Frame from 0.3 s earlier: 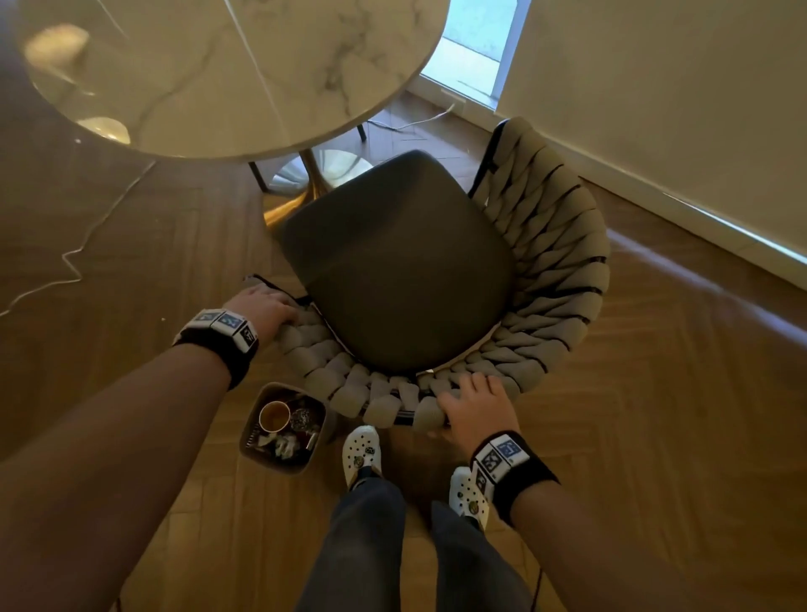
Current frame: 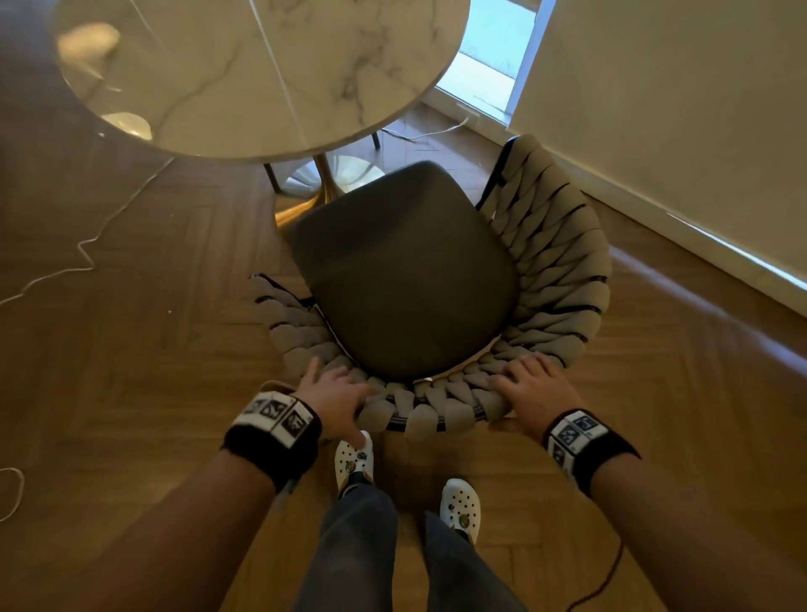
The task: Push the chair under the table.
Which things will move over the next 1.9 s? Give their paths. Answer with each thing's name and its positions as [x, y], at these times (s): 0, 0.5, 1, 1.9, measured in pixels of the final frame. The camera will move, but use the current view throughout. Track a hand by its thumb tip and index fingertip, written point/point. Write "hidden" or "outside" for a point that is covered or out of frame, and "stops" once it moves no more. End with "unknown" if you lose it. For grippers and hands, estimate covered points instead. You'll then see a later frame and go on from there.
woven-back chair with dark seat: [422, 284] [425, 269] [419, 225] [407, 210]
left hand: [364, 436]/[376, 386] [427, 420]/[426, 379] [430, 351]/[423, 323] [431, 334]/[422, 306]
right hand: [493, 424]/[489, 379] [508, 391]/[503, 357] [498, 318]/[493, 293] [498, 296]/[494, 271]

